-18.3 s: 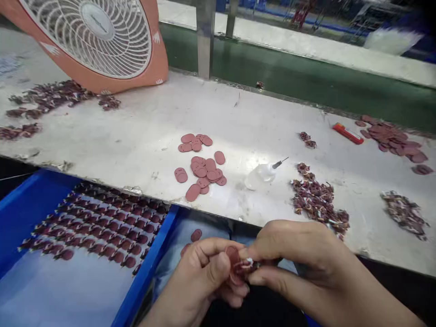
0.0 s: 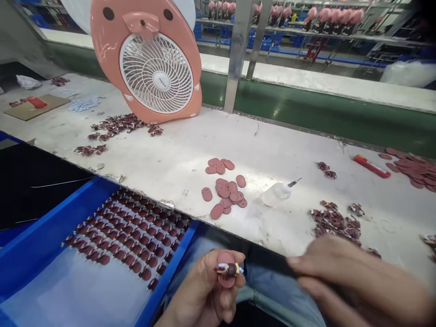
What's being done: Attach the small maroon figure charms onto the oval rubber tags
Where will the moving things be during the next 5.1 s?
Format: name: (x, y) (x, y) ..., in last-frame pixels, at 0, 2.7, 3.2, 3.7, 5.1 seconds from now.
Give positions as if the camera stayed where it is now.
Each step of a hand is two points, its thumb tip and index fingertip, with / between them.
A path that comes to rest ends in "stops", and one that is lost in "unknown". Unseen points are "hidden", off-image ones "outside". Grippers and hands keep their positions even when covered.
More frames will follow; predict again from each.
oval maroon rubber tag: (226, 270) (109, 270) (109, 266) stops
small maroon figure charm: (230, 270) (102, 268) (104, 262) stops
left hand: (215, 257)/(238, 258) (110, 268)/(105, 271) (107, 261)/(99, 261) (209, 259)/(216, 254) (201, 261)/(214, 241)

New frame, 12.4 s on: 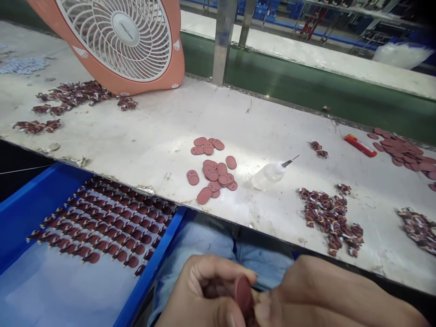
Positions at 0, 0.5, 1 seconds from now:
oval maroon rubber tag: (243, 296) (242, 287) (241, 279)

